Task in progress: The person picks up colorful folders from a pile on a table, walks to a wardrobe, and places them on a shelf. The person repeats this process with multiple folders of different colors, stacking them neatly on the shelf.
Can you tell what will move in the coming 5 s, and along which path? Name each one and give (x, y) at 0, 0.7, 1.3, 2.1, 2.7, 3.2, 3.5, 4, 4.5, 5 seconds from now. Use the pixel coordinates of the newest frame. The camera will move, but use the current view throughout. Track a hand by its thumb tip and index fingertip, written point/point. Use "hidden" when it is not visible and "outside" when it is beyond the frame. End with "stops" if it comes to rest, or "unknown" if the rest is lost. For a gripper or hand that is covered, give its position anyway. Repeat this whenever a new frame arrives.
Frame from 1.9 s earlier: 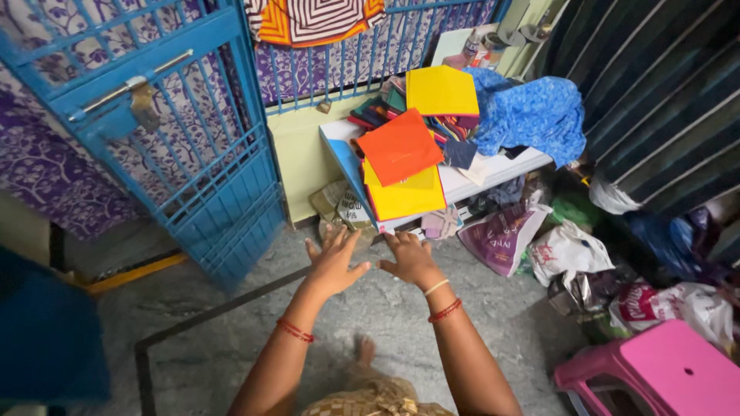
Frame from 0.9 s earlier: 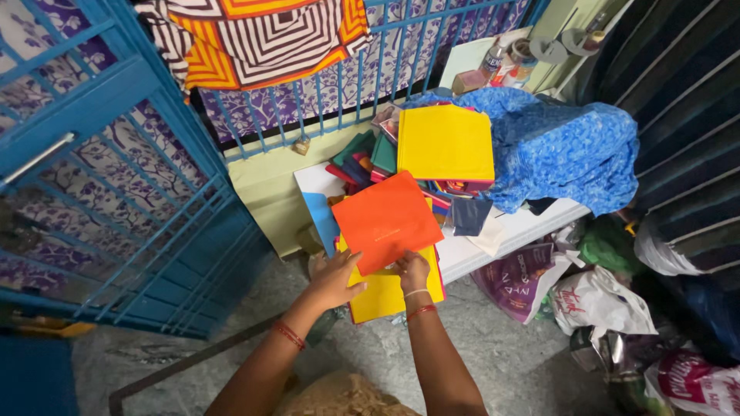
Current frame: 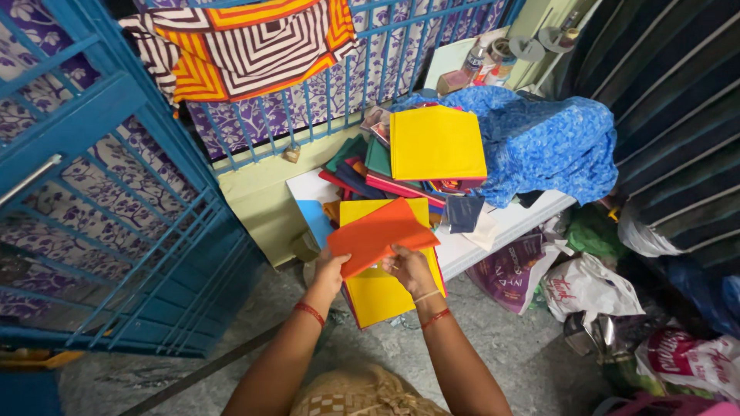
orange folder: (380, 237) (367, 258) (364, 255) outside outside hidden hidden hidden hidden hidden
left hand: (351, 250)/(345, 233) (342, 271)/(339, 253) (330, 279)/(330, 256) outside outside unknown
right hand: (397, 247)/(391, 247) (403, 253)/(404, 259) (402, 257)/(405, 257) (185, 392)/(190, 390) outside unknown

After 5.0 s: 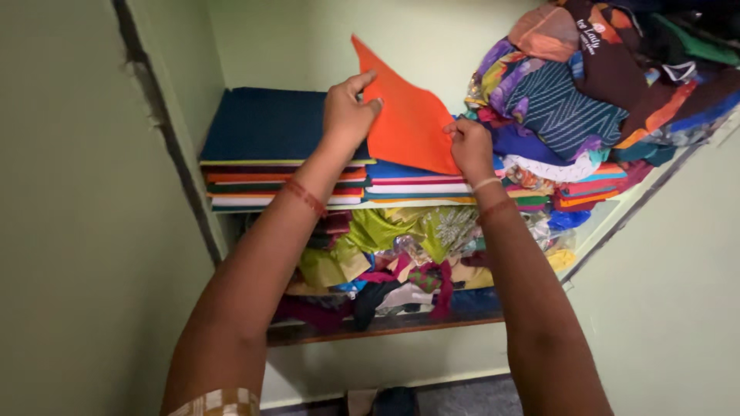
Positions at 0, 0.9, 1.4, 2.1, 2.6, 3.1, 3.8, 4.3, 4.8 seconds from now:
orange folder: (407, 119) (406, 135) (405, 135) (411, 144) (399, 148) (395, 146) (388, 141) stops
left hand: (377, 104)/(369, 76) (364, 124)/(366, 124) (362, 132)/(361, 126) (376, 148)/(369, 129) (371, 137)/(356, 119) (346, 138)/(347, 121) (375, 151)/(354, 135) (388, 163)/(353, 149) (382, 232)/(357, 180)
right hand: (455, 133)/(448, 130) (455, 143)/(453, 147) (450, 148)/(449, 152) (387, 146)/(401, 129) (413, 148)/(435, 138) (413, 151)/(434, 138) (411, 149)/(421, 135) (419, 160)/(426, 147) (420, 232)/(438, 202)

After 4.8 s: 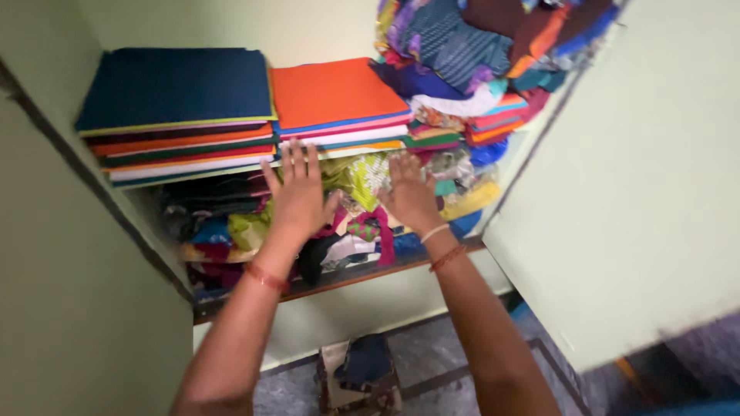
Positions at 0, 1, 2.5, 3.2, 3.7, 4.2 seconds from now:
left hand: (340, 194)/(306, 143) (499, 376)/(487, 313) outside outside outside outside
right hand: (379, 190)/(394, 157) (503, 404)/(553, 364) unknown

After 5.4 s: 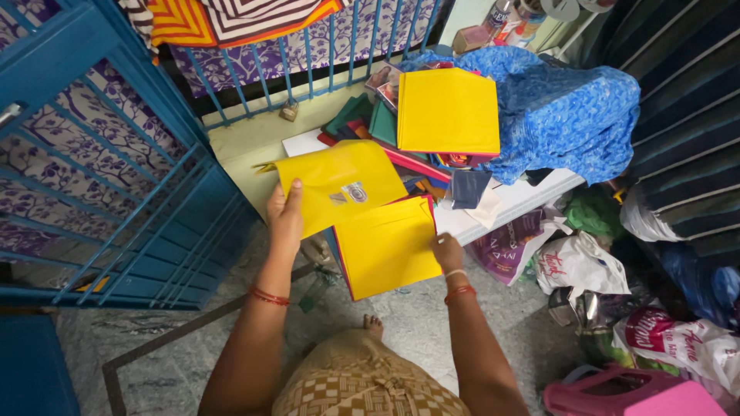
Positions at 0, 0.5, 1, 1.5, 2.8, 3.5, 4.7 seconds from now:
yellow folder with printed logo: (339, 185) (335, 183) (343, 186) (352, 188) (361, 206) (360, 221) hidden
stack of plain yellow folders: (387, 247) (385, 245) (383, 247) (379, 250) (399, 176) (399, 163) (395, 162)
left hand: (297, 183)/(304, 178) (294, 182)/(301, 175) (300, 182)/(307, 174) (311, 179)/(317, 169) (346, 154)/(357, 136) (332, 136)/(348, 118) (330, 127)/(358, 115)
right hand: (428, 233)/(435, 234) (414, 246)/(436, 240) (419, 244)/(425, 241) (410, 233)/(413, 227) (450, 174)/(440, 156) (457, 167)/(453, 147) (455, 162)/(451, 144)

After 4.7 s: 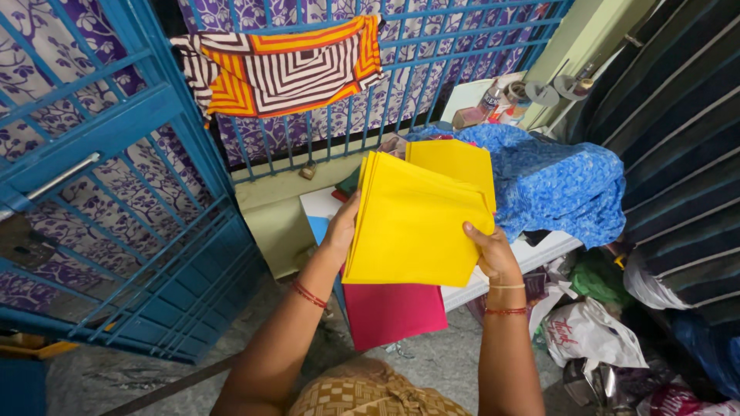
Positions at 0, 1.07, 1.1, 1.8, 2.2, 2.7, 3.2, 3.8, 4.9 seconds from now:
stack of plain yellow folders: (416, 222) (413, 223) (414, 222) (385, 219) (366, 213) (376, 213) (374, 220) (381, 220) (329, 244)
plain yellow folder: (456, 163) (456, 163) (456, 163) (456, 163) (456, 163) (461, 162) (473, 150) (422, 157) hidden
left hand: (360, 191)/(383, 182) (359, 186)/(384, 187) (362, 187)/(384, 187) (372, 201)/(369, 188) (355, 195)/(350, 180) (362, 195)/(359, 185) (358, 202)/(343, 181) (362, 202)/(372, 191) (314, 215)/(320, 226)
right hand: (467, 226)/(463, 210) (453, 221)/(453, 210) (453, 220)/(453, 210) (436, 215)/(447, 208) (438, 212)/(442, 194) (437, 200)/(439, 195) (464, 171)/(464, 171) (446, 184)/(444, 184) (342, 268)/(331, 241)

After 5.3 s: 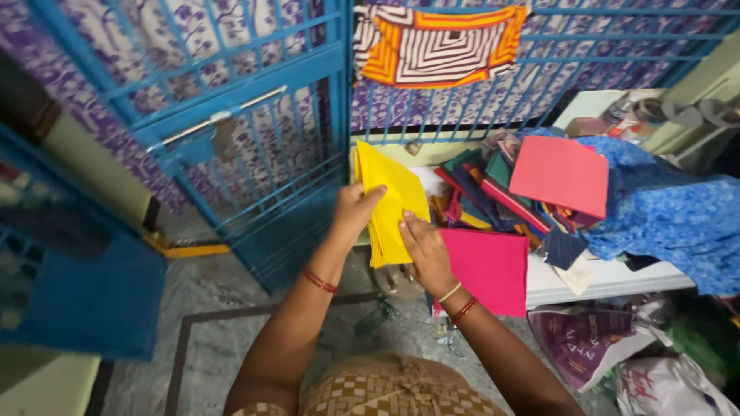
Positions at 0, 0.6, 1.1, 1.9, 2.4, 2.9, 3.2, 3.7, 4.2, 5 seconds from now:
stack of plain yellow folders: (392, 206) (305, 272) outside outside outside outside outside outside outside outside
left hand: (383, 189)/(387, 188) (262, 270)/(272, 259) outside outside outside outside outside outside unknown
right hand: (412, 253)/(403, 224) (386, 249)/(361, 247) (238, 367)/(218, 342) outside outside outside outside outside outside outside

